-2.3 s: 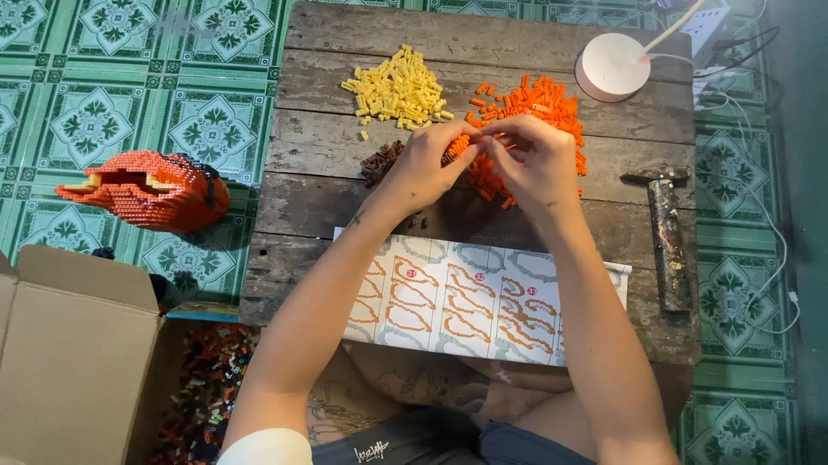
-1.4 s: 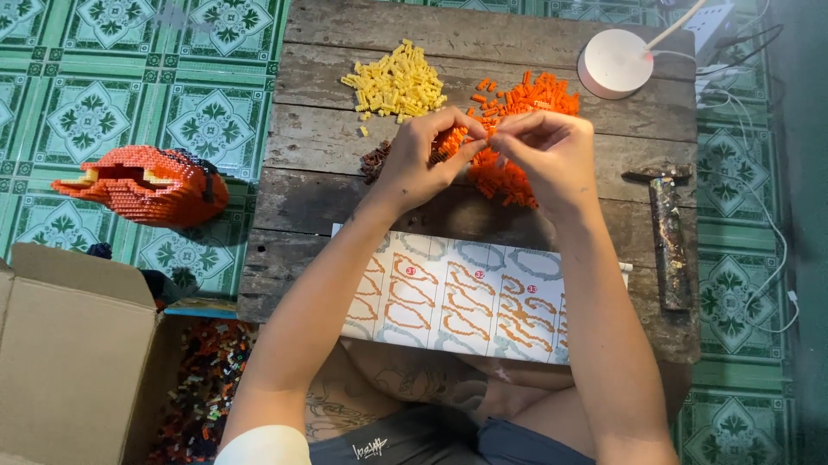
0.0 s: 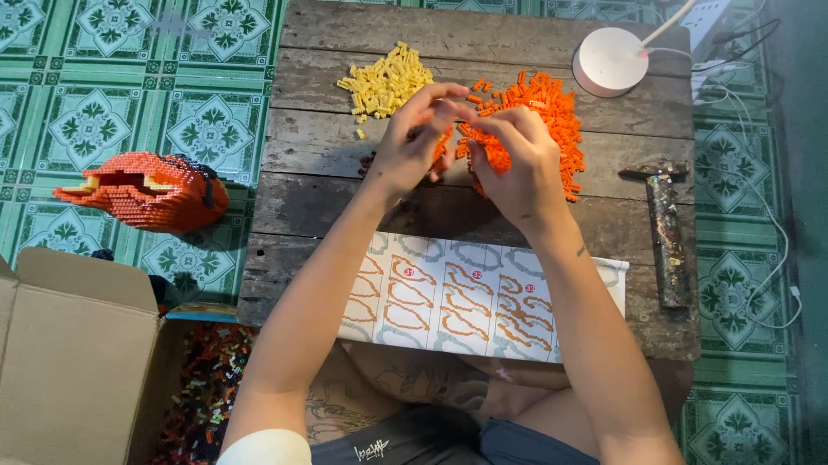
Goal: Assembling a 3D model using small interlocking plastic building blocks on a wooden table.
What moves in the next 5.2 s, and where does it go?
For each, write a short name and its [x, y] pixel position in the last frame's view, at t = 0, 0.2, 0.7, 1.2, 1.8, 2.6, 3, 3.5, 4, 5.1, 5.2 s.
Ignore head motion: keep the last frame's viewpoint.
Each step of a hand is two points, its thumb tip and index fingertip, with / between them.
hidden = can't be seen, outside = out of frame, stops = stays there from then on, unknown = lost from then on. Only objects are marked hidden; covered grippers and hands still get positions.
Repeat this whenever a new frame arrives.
curved orange block assembly: [441, 146] [447, 146] [466, 138] [471, 126] [472, 130] [485, 227] stops
small yellow, brown and orange block section: hidden hidden hidden hidden hidden [499, 116] [470, 112] [462, 127] [470, 120] [470, 114] [473, 114]
left hand: [449, 102]/[463, 93] [440, 94]/[475, 101] [456, 114]/[479, 107] [473, 131]/[483, 100] [471, 129]/[484, 103] [499, 208]/[503, 197] [474, 125]/[479, 106] [469, 142]/[476, 109] [473, 145]/[472, 118] [463, 133]/[466, 116] [463, 134]/[468, 119]
right hand: [475, 143]/[469, 125] [470, 139]/[463, 114] [488, 122]/[485, 111] [464, 146]/[476, 119] [469, 150]/[483, 121] [507, 117]/[528, 99] [460, 149]/[463, 139] [481, 127]/[467, 115] [485, 124]/[479, 115] [483, 135]/[484, 125] [484, 133]/[485, 123]

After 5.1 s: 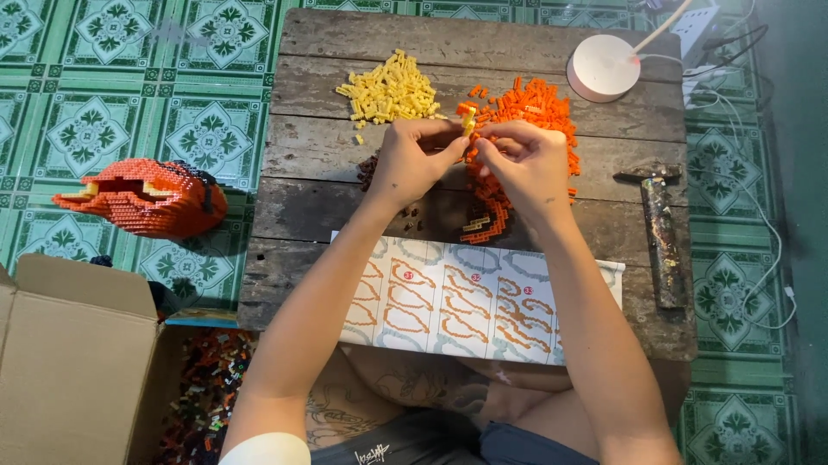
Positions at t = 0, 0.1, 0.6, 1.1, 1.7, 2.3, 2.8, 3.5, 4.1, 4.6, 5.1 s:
small yellow, brown and orange block section: [468, 123] [471, 123] [482, 130] [474, 127] [466, 129] [463, 127] [458, 126] [457, 134] [459, 140] [462, 138] [465, 128]
left hand: [462, 141]/[463, 125] [461, 142]/[466, 127] [470, 146]/[475, 134] [455, 127]/[468, 119] [468, 137]/[474, 122] [467, 134]/[470, 121] [462, 132]/[462, 120] [470, 143]/[471, 134] [474, 147]/[474, 140] [478, 142]/[483, 120] [467, 123]/[469, 119]
right hand: [481, 143]/[482, 134] [482, 141]/[483, 131] [485, 148]/[485, 141] [517, 136]/[509, 120] [488, 130]/[482, 123] [489, 133]/[481, 126] [482, 139]/[474, 134] [492, 135]/[485, 125] [495, 139]/[482, 131] [519, 128]/[516, 114] [484, 135]/[484, 124]

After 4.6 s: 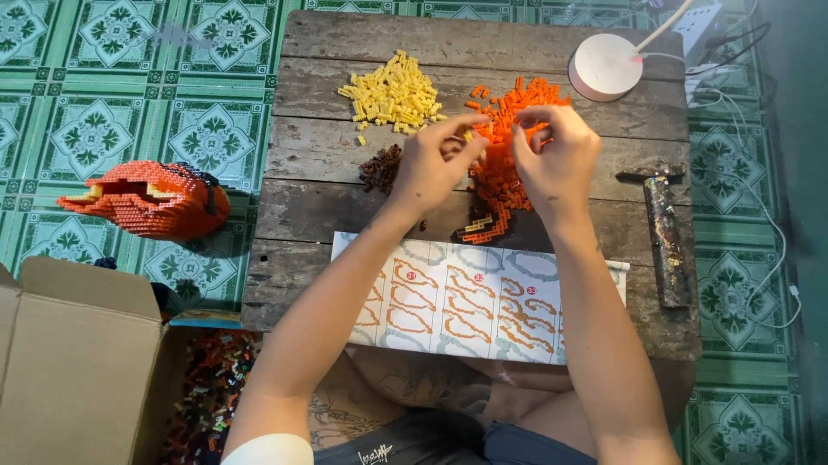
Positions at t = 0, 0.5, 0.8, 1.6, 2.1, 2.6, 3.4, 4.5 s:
small yellow, brown and orange block section: [466, 137] [468, 127] [472, 121] [470, 122] [473, 127] [472, 132] hidden hidden
left hand: [482, 141]/[486, 118] [470, 121]/[473, 117] [458, 115]/[466, 101] [454, 113]/[467, 102] [467, 124]/[471, 111] [473, 133]/[474, 120] [491, 181]/[486, 190] [464, 300]/[473, 285]
right hand: [523, 126]/[520, 113] [488, 134]/[488, 123] [493, 134]/[495, 118] [522, 123]/[510, 110] [484, 136]/[484, 134] [480, 136]/[483, 128] [502, 144]/[503, 142] [566, 81]/[566, 79]

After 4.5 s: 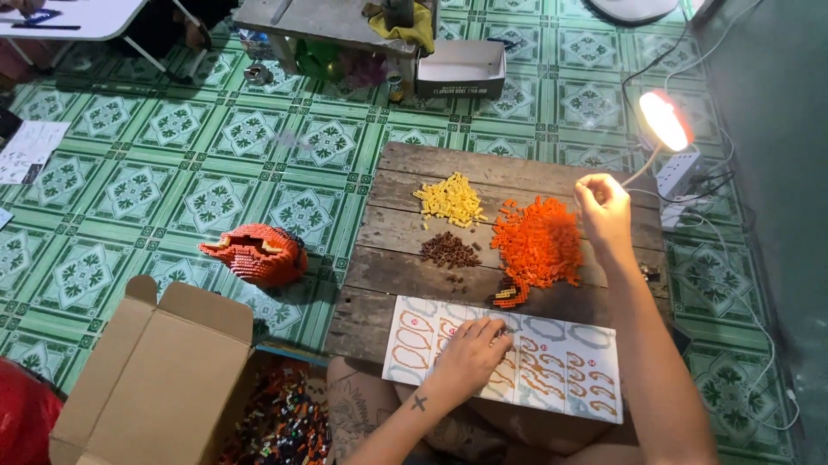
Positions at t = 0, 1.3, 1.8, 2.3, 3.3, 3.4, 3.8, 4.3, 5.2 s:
curved orange block assembly: [511, 294] [511, 294] [511, 294] [511, 294] [518, 296] [518, 296] [535, 298] hidden hidden
small yellow, brown and orange block section: hidden [475, 258] [475, 254] [467, 225] hidden hidden hidden hidden hidden
left hand: [497, 351]/[505, 338] [469, 262]/[477, 253] [469, 259]/[473, 256] [464, 229]/[464, 230] [509, 312]/[505, 293] [510, 307]/[509, 290] [527, 312]/[526, 292] [538, 300]/[545, 287] [541, 290]/[537, 289]
right hand: [578, 189]/[578, 188] [484, 262]/[481, 259] [479, 258]/[479, 251] [463, 218]/[470, 216] [533, 288]/[524, 274] [530, 288]/[526, 272] [539, 294]/[540, 293] [540, 300]/[543, 269] [538, 284]/[527, 266]

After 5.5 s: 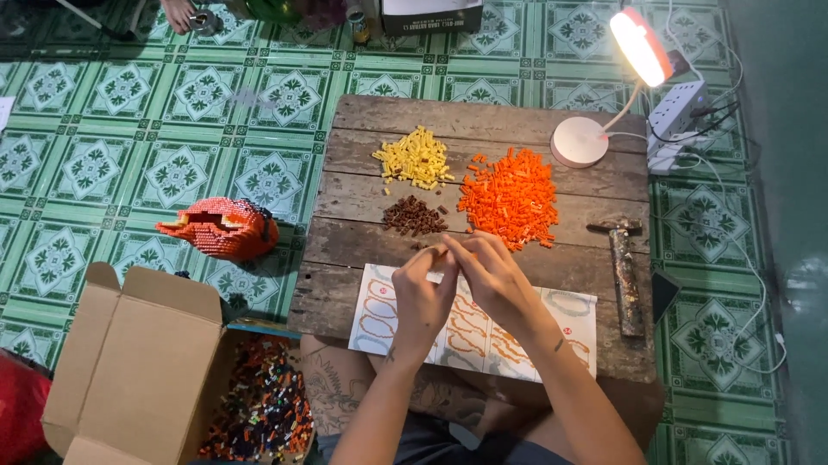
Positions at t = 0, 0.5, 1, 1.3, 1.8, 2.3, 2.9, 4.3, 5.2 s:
curved orange block assembly: hidden [461, 253] [464, 268] [466, 274] [460, 265] [465, 269] [462, 271] [440, 272] [433, 250]
curved orange block assembly with brown and yellow center: hidden hidden hidden hidden hidden [457, 271] [453, 273] [433, 273] [426, 251]
left hand: [457, 249]/[456, 257] [454, 257]/[459, 256] [478, 285]/[471, 246] [477, 290]/[466, 256] [466, 280]/[460, 249] [458, 267]/[458, 248] [453, 265]/[456, 255] [447, 269]/[450, 258] [436, 257]/[433, 237]
right hand: [455, 255]/[443, 237] [466, 250]/[460, 241] [470, 255]/[463, 256] [470, 258]/[463, 260] [468, 251]/[463, 233] [462, 262]/[452, 248] [466, 266]/[457, 248] [450, 273]/[456, 262] [447, 271]/[447, 257]

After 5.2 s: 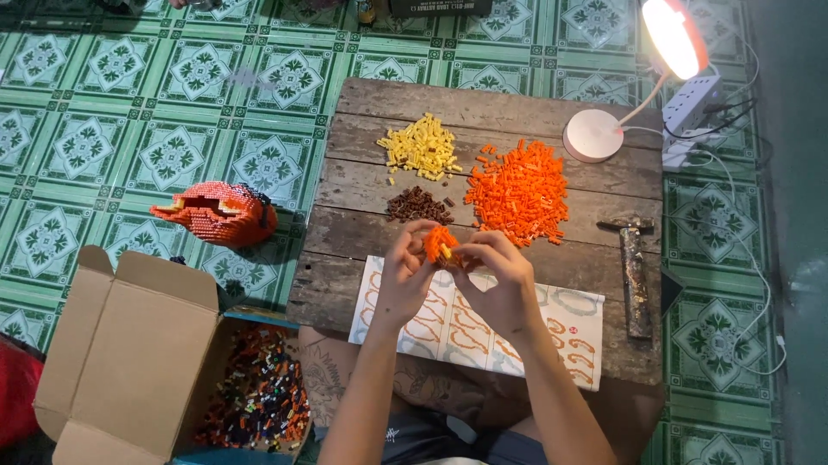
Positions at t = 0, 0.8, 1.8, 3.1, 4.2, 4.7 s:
curved orange block assembly: [441, 244] [459, 250] [488, 242] [440, 251] stops
curved orange block assembly with brown and yellow center: [432, 244] [450, 250] [365, 233] stops
left hand: [441, 250]/[438, 228] [461, 267]/[457, 239] [368, 240]/[355, 221] [455, 272]/[447, 251] [454, 258]/[446, 238] [443, 248]/[448, 238]
right hand: [453, 265]/[454, 251] [461, 264]/[457, 251] [481, 261]/[484, 248] [460, 270]/[460, 256] [457, 256]/[455, 248] [478, 249]/[471, 242]

